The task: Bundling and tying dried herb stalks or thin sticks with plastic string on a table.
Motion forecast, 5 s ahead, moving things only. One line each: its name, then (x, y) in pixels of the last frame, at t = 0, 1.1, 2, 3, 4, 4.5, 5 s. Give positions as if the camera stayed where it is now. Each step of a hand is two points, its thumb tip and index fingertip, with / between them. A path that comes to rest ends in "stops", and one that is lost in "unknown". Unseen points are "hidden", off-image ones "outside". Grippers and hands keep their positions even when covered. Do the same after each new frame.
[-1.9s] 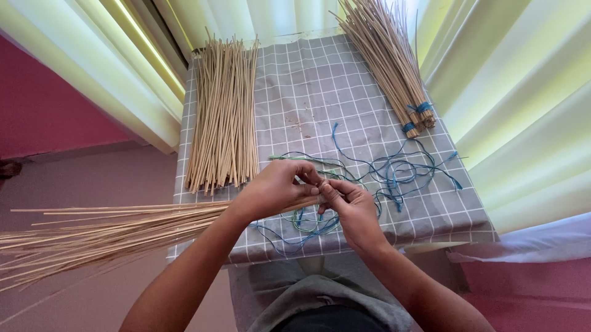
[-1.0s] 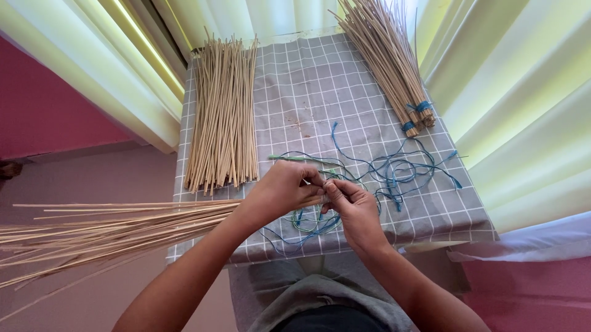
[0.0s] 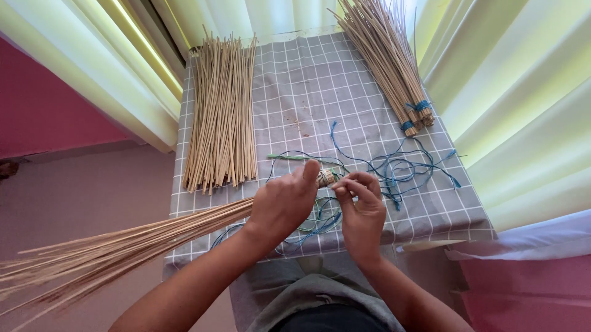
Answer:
bundle of thin sticks with white tie: (194, 225) (211, 261) (201, 224) (202, 215) (201, 212) (212, 208) (222, 199)
white plastic string: (325, 178) (336, 253) (341, 230) (319, 180) (330, 200) (334, 201) hidden
left hand: (313, 181)/(310, 174) (331, 232)/(324, 232) (323, 221)/(318, 228) (307, 172)/(298, 171) (318, 194)/(321, 189) (323, 198)/(325, 197) (329, 188)/(327, 187)
right hand: (336, 186)/(333, 185) (340, 216)/(341, 212) (321, 208)/(319, 206) (322, 202)/(313, 198) (335, 183)/(327, 184) (339, 183)/(329, 186) (334, 177)/(325, 173)

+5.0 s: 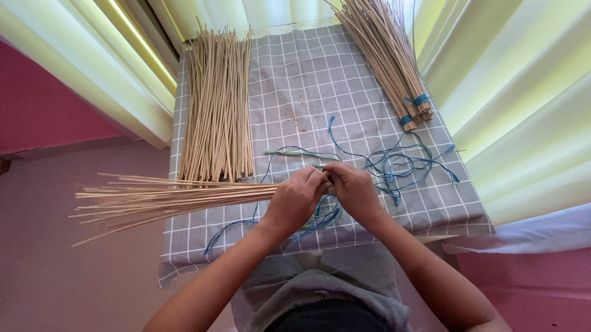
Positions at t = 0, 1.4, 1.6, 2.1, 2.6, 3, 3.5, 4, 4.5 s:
bundle of thin sticks with white tie: (217, 196) (231, 209) (232, 209) (233, 209) (230, 205) stops
right hand: (331, 171)/(322, 168) (331, 175)/(322, 172) (332, 176)/(326, 173) (339, 164)/(337, 159) (336, 177)/(333, 173) (337, 176)/(333, 172) (336, 179)/(332, 176) (333, 178)/(327, 172) (333, 188)/(328, 184)

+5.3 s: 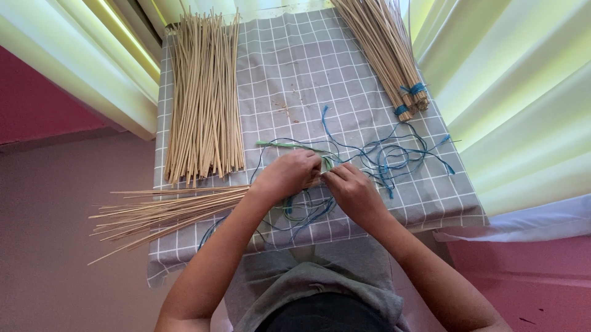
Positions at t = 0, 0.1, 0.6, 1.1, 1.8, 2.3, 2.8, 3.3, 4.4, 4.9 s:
bundle of thin sticks with white tie: (222, 200) (222, 199) (221, 202) (221, 201) (220, 202) (220, 202) (219, 203) (220, 203) (203, 206) (189, 198)
left hand: (316, 175)/(318, 170) (317, 176)/(317, 171) (319, 174)/(316, 174) (317, 169)/(315, 172) (318, 172)/(316, 173) (316, 172)/(315, 174) (315, 174)/(315, 173) (317, 175)/(316, 174) (320, 177)/(316, 180) (323, 186)/(311, 182)
right hand: (326, 181)/(325, 176) (326, 181)/(324, 176) (323, 183)/(322, 182) (320, 173)/(318, 171) (323, 178)/(322, 171) (319, 178)/(320, 174) (323, 177)/(323, 176) (320, 182)/(326, 183) (324, 189)/(331, 186) (318, 193)/(329, 190)

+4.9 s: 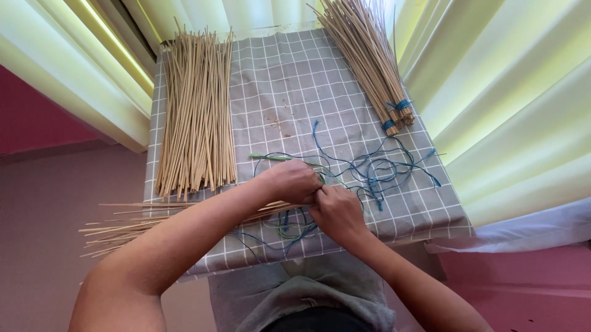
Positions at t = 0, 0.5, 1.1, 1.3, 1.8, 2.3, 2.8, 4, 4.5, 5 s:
bundle of thin sticks with white tie: (180, 212) (185, 214) (203, 217) (204, 217) (195, 208) (209, 183) (224, 120) (348, 62) (336, 74) (337, 80)
white plastic string: hidden hidden (318, 195) (318, 195) (308, 174) (348, 275) hidden hidden hidden (374, 127)
tangle of blue and green strings: (303, 217) (303, 217) (303, 217) (303, 217) (303, 217) (303, 217) (303, 217) (303, 217) (303, 217) (309, 188)
left hand: (314, 199)/(302, 195) (317, 197)/(308, 192) (290, 210)/(281, 195) (282, 215)/(279, 196) (271, 196)/(271, 181) (312, 230)/(308, 241) (251, 165)/(257, 140) (284, 208)/(287, 204) (305, 255)/(303, 226) (272, 238)/(282, 210)
right hand: (309, 206)/(320, 203) (314, 207)/(322, 205) (338, 198)/(340, 202) (341, 188)/(339, 193) (378, 171)/(359, 173) (328, 261)/(311, 250) (297, 240)/(294, 217) (355, 94)/(369, 82) (351, 98)/(364, 86) (317, 228)/(310, 210)

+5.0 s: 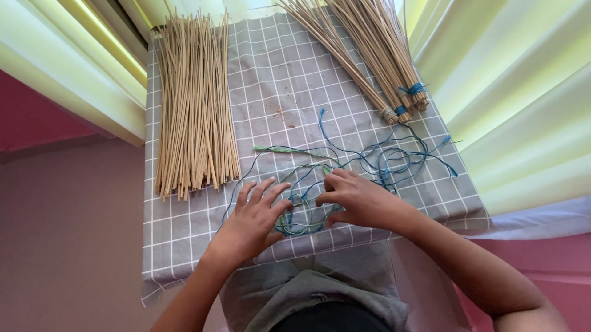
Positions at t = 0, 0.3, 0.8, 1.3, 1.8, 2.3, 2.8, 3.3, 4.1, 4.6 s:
tangle of blue and green strings: (319, 186) (330, 185) (330, 185) (344, 181) stops
small bunch of thin sticks: hidden hidden hidden hidden (231, 103) (280, 95) (291, 90) (286, 83) (271, 78) (308, 78)
left hand: (279, 236)/(289, 207) (277, 221)/(288, 194) (230, 168)/(229, 161) (232, 144)/(229, 149) (242, 140)/(245, 146) (280, 158)/(283, 161) (292, 166)/(292, 170) (236, 149)/(227, 155) (241, 140)/(244, 146) (248, 146)/(240, 137)
right hand: (327, 226)/(319, 206) (341, 206)/(340, 202) (352, 196)/(339, 193) (281, 178)/(273, 170) (287, 158)/(280, 155) (295, 138)/(282, 136) (293, 142)/(287, 150) (299, 144)/(289, 153) (286, 151)/(276, 154) (295, 148)/(285, 151)

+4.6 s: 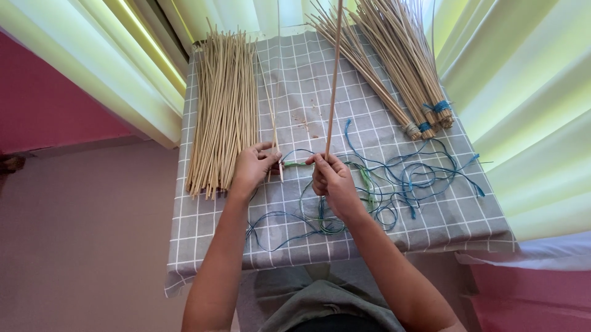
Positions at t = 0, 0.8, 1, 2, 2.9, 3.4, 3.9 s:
small bunch of thin sticks: (333, 92) (346, 83) (315, 98) (245, 108) (255, 108) (299, 89) (305, 86)
left hand: (273, 153)/(266, 145) (296, 151)/(294, 140) (315, 172)/(312, 158) (266, 129)/(289, 120) (284, 134)/(287, 165) (257, 145)/(249, 151) (257, 147)/(252, 154)
right hand: (317, 157)/(308, 160) (327, 144)/(312, 140) (305, 153)/(302, 151) (298, 193)/(296, 208) (304, 200)/(301, 208) (317, 141)/(310, 152) (313, 135)/(303, 144)

